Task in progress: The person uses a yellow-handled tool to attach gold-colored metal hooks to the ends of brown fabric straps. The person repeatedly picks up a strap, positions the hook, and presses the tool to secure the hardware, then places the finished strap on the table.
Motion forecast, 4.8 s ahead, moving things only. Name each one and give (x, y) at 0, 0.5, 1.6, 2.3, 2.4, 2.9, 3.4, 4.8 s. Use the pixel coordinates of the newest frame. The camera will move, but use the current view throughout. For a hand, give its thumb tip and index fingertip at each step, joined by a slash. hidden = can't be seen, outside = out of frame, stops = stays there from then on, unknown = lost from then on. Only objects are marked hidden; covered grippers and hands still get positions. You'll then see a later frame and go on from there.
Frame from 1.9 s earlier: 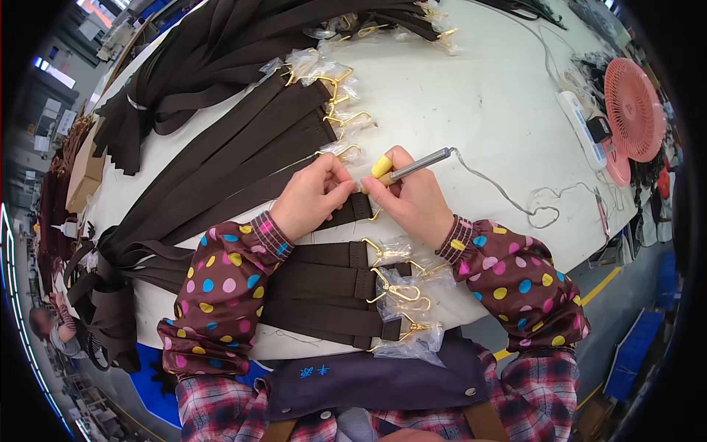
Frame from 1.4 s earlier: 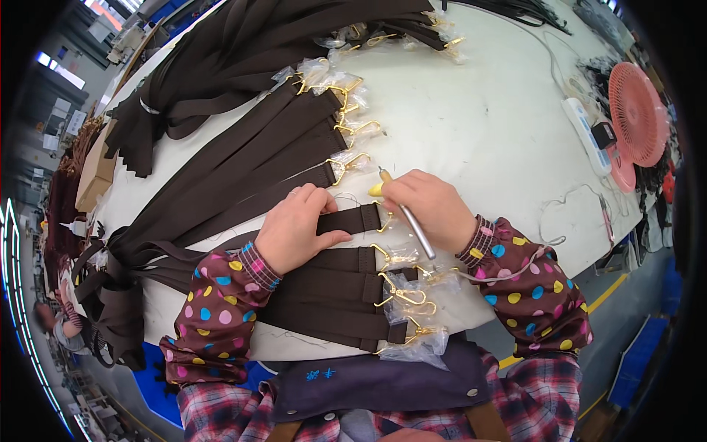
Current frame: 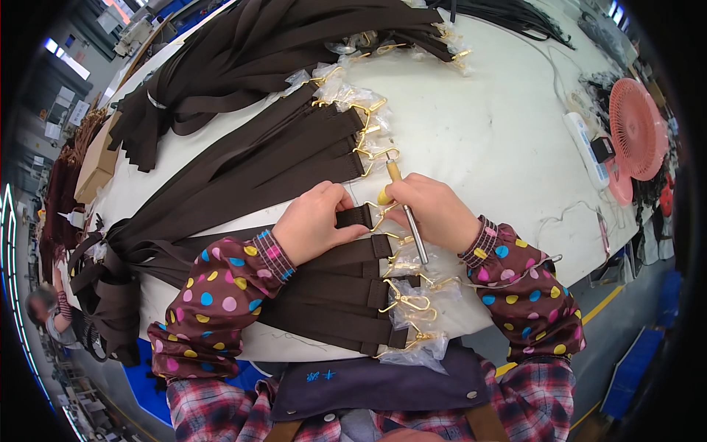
corded pen-shaped tool with yellow grip: (409, 212) (414, 210) (416, 172) (413, 179) stops
brown strap with gold hook: (348, 219) (326, 216) (364, 204) (364, 205) (364, 205) (364, 204) (365, 203) (356, 211)
left hand: (358, 232)/(345, 206) (326, 170)/(316, 147) (358, 217)/(351, 208) (359, 213)/(350, 206) (359, 213)/(350, 206) (358, 208)/(352, 203) (358, 209)/(352, 203) (357, 197)/(348, 195)
right hand: (390, 217)/(391, 200) (407, 209)/(404, 202) (377, 193)/(387, 192) (376, 196)/(388, 190) (375, 196)/(387, 190) (375, 201)/(387, 193) (372, 202)/(385, 194) (375, 197)/(386, 192)

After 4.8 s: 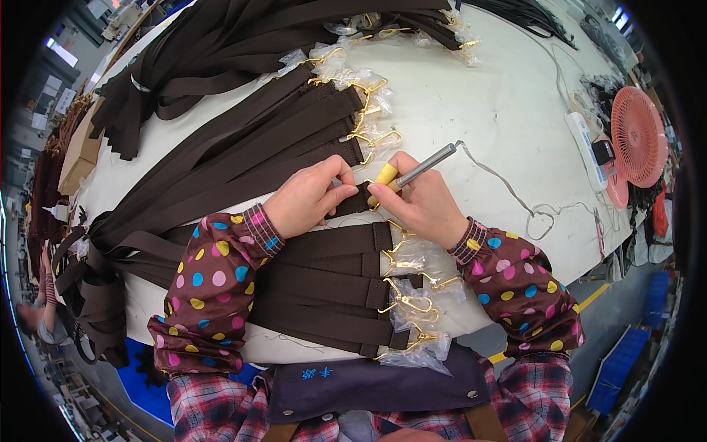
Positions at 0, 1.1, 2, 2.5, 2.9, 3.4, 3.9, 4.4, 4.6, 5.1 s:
corded pen-shaped tool with yellow grip: (414, 172) (409, 162) (405, 159) (404, 160) (418, 161) (415, 164) (407, 170) (394, 163) (394, 163) (405, 168)
brown strap with gold hook: (351, 203) (349, 201) (348, 204) (347, 204) (338, 201) (340, 188) (342, 212) (342, 212) (343, 212) (334, 210)
left hand: (353, 189)/(344, 186) (350, 176)/(341, 176) (346, 187)/(340, 180) (347, 186)/(340, 179) (336, 202)/(322, 187) (326, 205)/(321, 194) (329, 235)/(321, 225) (332, 234)/(322, 225) (333, 234)/(322, 225) (317, 233)/(313, 214)
right hand: (373, 189)/(385, 184) (369, 177)/(386, 169) (364, 174)/(382, 167) (364, 174)/(382, 166) (374, 168)/(388, 166) (371, 174)/(384, 166) (363, 185)/(373, 178) (350, 184)/(370, 173) (350, 183)/(370, 173) (360, 182)/(376, 172)

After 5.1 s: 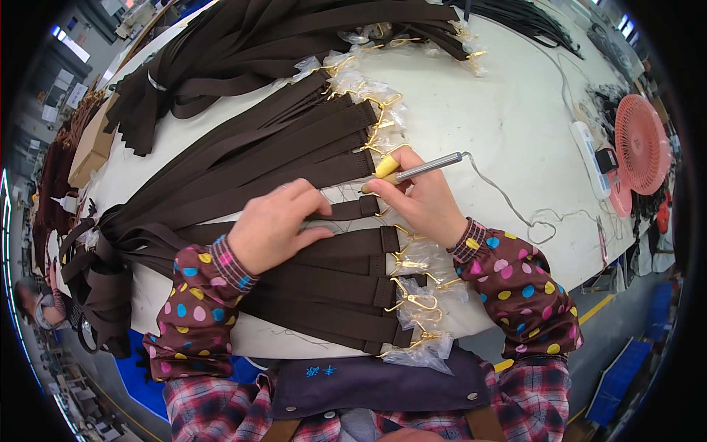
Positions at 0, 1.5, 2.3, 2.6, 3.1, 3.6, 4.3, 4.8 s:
brown strap with gold hook: (342, 211) (345, 217) (349, 243) stops
brown strap with gold hook: (336, 169) (336, 169) (356, 193) (354, 192) (353, 193) (349, 205) (351, 211) (350, 212)
left hand: (325, 232)/(322, 214) (327, 240)/(348, 222) (347, 212)/(343, 204) (346, 204)/(340, 198) (346, 204)/(340, 196) (343, 212)/(335, 204) (358, 208)/(357, 202) (357, 207)/(356, 196)
right hand: (368, 185)/(384, 176) (367, 187)/(383, 176) (371, 187)/(387, 180) (366, 194)/(384, 184) (366, 196)/(383, 189) (372, 199)/(388, 192) stops

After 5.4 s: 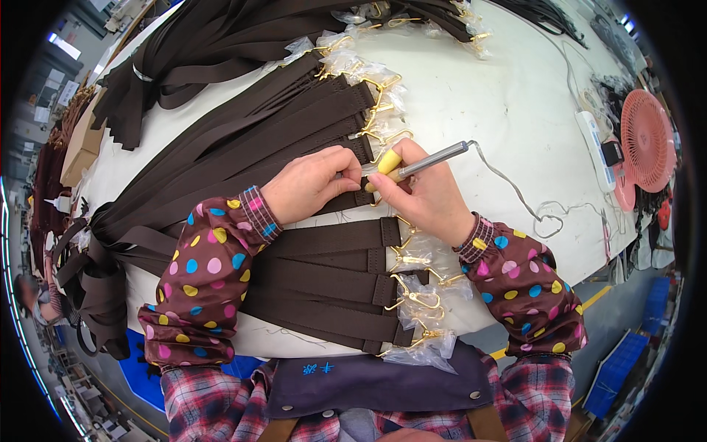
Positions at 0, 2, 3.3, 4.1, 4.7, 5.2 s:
corded pen-shaped tool with yellow grip: (416, 167) (413, 162) (428, 168) (430, 197) (458, 199) (477, 179)
bunch of brown straps with gold hooks: (309, 280) (309, 280) (309, 280) (309, 280) (307, 282) (254, 267)
left hand: (355, 188)/(350, 178) (351, 178)/(350, 166) (340, 185)/(339, 174) (307, 197)/(303, 175) (284, 281)/(299, 230) (232, 259)/(235, 212)
right hand: (375, 180)/(389, 174) (369, 172)/(386, 166) (380, 166)/(388, 159) (404, 200)/(407, 181) (425, 197)/(432, 178) (453, 165)/(456, 154)

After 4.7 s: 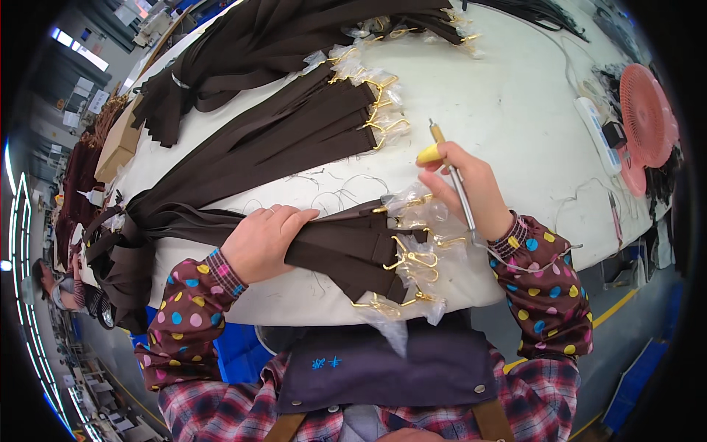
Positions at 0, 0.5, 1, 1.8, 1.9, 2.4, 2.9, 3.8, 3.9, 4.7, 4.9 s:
corded pen-shaped tool with yellow grip: (454, 178) (472, 159) (492, 155) (490, 162) (467, 164) (475, 160) (477, 164) (479, 168) (477, 169) (472, 172) (470, 173)
bunch of brown straps with gold hooks: (315, 245) (269, 205) (98, 205) (128, 245) stops
fanned bunch of brown straps with gold hooks: (276, 140) (276, 140) (276, 140) (276, 140) (276, 140) (276, 140) (276, 140) (261, 147) (259, 146) (255, 142) (248, 147)
brown strap with gold hook: hidden hidden hidden hidden hidden hidden hidden hidden hidden (327, 156) (326, 203)
clump of loose thread scraps: (353, 190) (353, 190) (353, 190) (353, 190) (297, 245) (347, 198) hidden hidden hidden hidden hidden
left hand: (300, 261)/(314, 211) (254, 230)/(259, 187) (90, 223)/(75, 204) (251, 237)/(226, 206) (295, 257)/(271, 209) (341, 202)/(344, 167) (192, 316)/(179, 300) (212, 202)/(209, 180) (210, 195)/(211, 169) (347, 159)/(334, 116) (347, 144)/(339, 113)
right hand: (424, 177)/(430, 160) (447, 147)/(451, 138) (464, 142)/(463, 135) (448, 153)/(445, 145) (444, 157)/(441, 147) (451, 153)/(450, 139) (454, 156)/(452, 144) (457, 161)/(453, 148) (454, 162)/(451, 149) (451, 166)/(448, 153) (453, 167)/(448, 154)

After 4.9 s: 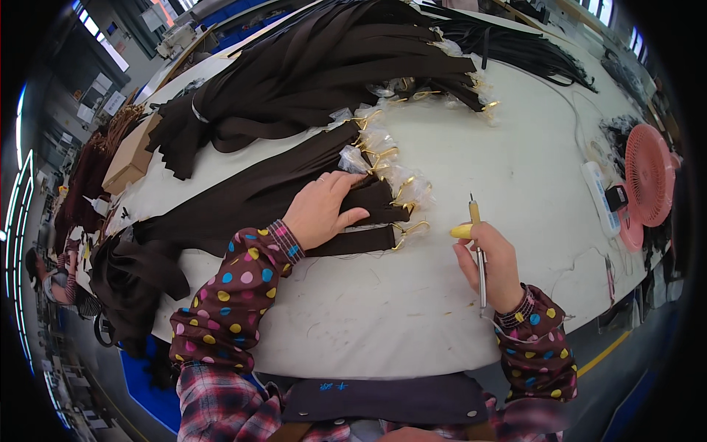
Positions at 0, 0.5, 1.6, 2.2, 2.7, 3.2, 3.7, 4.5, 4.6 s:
corded pen-shaped tool with yellow grip: (479, 252) (483, 251) (446, 202) (452, 217) (450, 218) (457, 211) (438, 221) (449, 206) (445, 206)
fanned bunch of brown straps with gold hooks: (265, 199) (286, 195) (278, 211) (284, 209) (288, 215) (300, 213) (292, 215) stops
left hand: (365, 212)/(359, 179) (274, 172)/(262, 167) (363, 228)/(376, 199) (389, 208)/(381, 188) (383, 214)/(388, 199) (249, 207)/(237, 189) (209, 213)/(199, 210) outside (416, 436)/(437, 424)
right hand: (463, 245)/(461, 234) (464, 243)/(463, 231) (420, 206)/(432, 187) (428, 222)/(439, 199) (425, 225)/(439, 202) (430, 214)/(442, 195) (414, 223)/(423, 202) (423, 205)/(432, 188) (422, 206)/(431, 189)

